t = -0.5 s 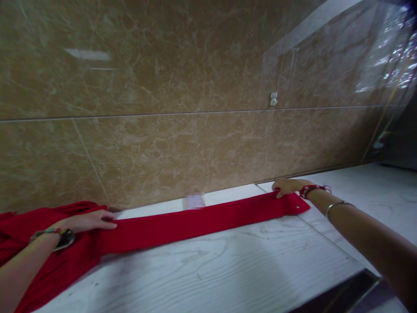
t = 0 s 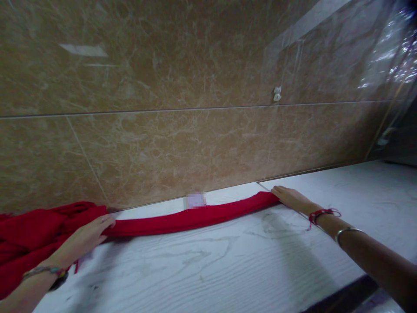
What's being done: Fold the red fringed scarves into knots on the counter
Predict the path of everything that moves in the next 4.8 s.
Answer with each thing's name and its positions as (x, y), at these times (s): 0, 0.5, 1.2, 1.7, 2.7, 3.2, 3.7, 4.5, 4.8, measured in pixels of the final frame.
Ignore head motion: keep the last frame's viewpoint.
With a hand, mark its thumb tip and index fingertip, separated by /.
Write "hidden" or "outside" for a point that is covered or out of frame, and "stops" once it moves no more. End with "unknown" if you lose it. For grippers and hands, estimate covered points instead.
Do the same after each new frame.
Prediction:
red fringed scarf folded into a strip: (186, 220) (189, 221) (190, 221) (193, 221) (193, 221) (193, 221) (193, 221) (185, 230) (191, 231)
left hand: (106, 232)/(114, 227) (139, 244)/(147, 226) (243, 226)/(239, 212) (240, 226)/(238, 212) (260, 215)/(252, 204) (206, 238)/(199, 220) (65, 268)/(75, 244) outside/(23, 261) (83, 283)/(105, 249)
right hand: (277, 195)/(272, 196) (286, 194)/(280, 192) (300, 197)/(287, 192) (265, 210)/(256, 203) (289, 200)/(281, 196) (212, 218)/(205, 208) (140, 259)/(137, 245) (158, 251)/(143, 249) (159, 250)/(144, 248)

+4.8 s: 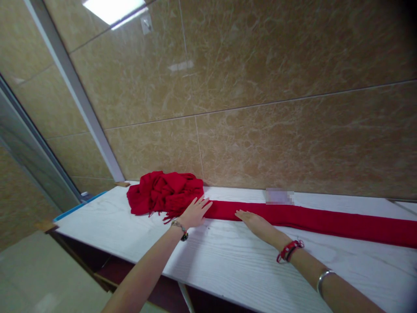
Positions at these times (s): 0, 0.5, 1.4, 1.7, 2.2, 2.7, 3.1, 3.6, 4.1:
left hand: (204, 219)/(212, 204) (222, 212)/(234, 207) (229, 215)/(227, 205) (220, 216)/(213, 205) (238, 221)/(236, 208) (207, 217)/(211, 213) (192, 213)/(200, 212) (184, 215)/(195, 212) (169, 204)/(158, 192)
right hand: (247, 221)/(234, 215) (348, 229)/(320, 217) (356, 240)/(336, 222) (313, 240)/(301, 223) (280, 243)/(270, 225) (245, 234)/(238, 219) (243, 227)/(231, 219) (235, 227)/(225, 219) (183, 191)/(196, 181)

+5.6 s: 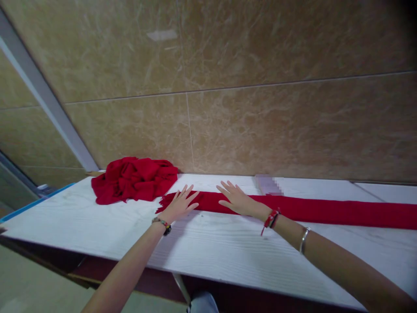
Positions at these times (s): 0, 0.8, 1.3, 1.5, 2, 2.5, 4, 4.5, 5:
left hand: (197, 205)/(199, 193) (217, 203)/(215, 192) (179, 195)/(180, 190) (174, 191)/(178, 188) (184, 196)/(187, 191) unknown
right hand: (219, 203)/(217, 188) (236, 213)/(232, 200) (220, 213)/(217, 198) (219, 214)/(215, 201) stops

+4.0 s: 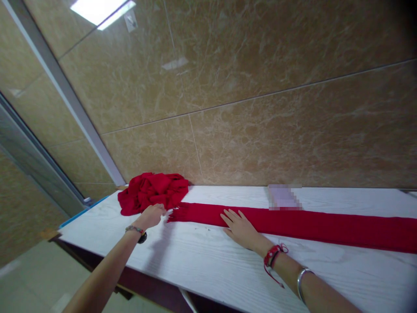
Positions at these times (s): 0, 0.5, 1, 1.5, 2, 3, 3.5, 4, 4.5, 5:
left hand: (162, 215)/(168, 216) (161, 214)/(165, 215) (164, 218)/(168, 219) (165, 218)/(168, 221) (163, 223)/(170, 224) (173, 211)/(181, 210) (208, 217)/(212, 208) (256, 212)/(256, 201) (339, 228)/(332, 210) (411, 235)/(391, 217)

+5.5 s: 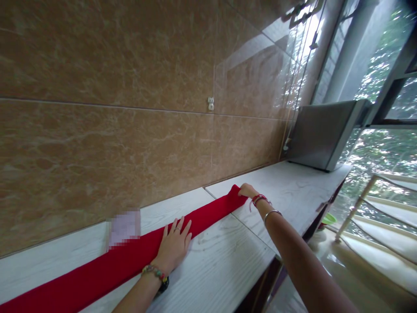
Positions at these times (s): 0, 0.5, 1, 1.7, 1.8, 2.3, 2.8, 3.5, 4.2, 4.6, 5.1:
red fringed scarf folded into a strip: (127, 261) (113, 266) (105, 273) (107, 274) (107, 273) (105, 272) (101, 273) (100, 272) (103, 269) (109, 267) (111, 269)
left hand: (191, 235)/(191, 222) (154, 245)/(158, 229) outside/(47, 300) outside outside outside/(102, 299) outside/(113, 276) outside outside/(111, 298) (134, 275)/(144, 256) (167, 246)/(166, 229)
right hand: (237, 193)/(240, 193) (181, 209)/(178, 208) unknown

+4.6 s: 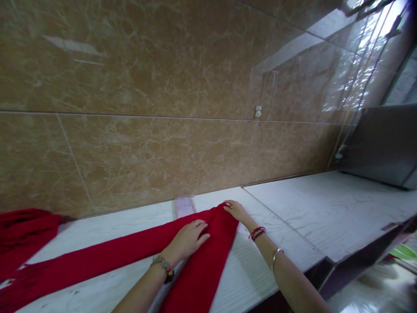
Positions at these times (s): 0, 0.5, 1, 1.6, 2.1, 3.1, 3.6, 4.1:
left hand: (208, 232)/(209, 224) (223, 222)/(219, 210) (220, 223)/(213, 210) (210, 245)/(209, 230) (203, 257)/(202, 238) (198, 259)/(204, 244) (198, 257)/(204, 240) (195, 261)/(195, 258)
right hand: (224, 207)/(222, 202) (224, 207)/(223, 198) (223, 210)/(221, 199) (216, 214)/(216, 205) (207, 224)/(206, 210) (225, 211)/(218, 204) (228, 214)/(220, 211) (224, 211)/(220, 209)

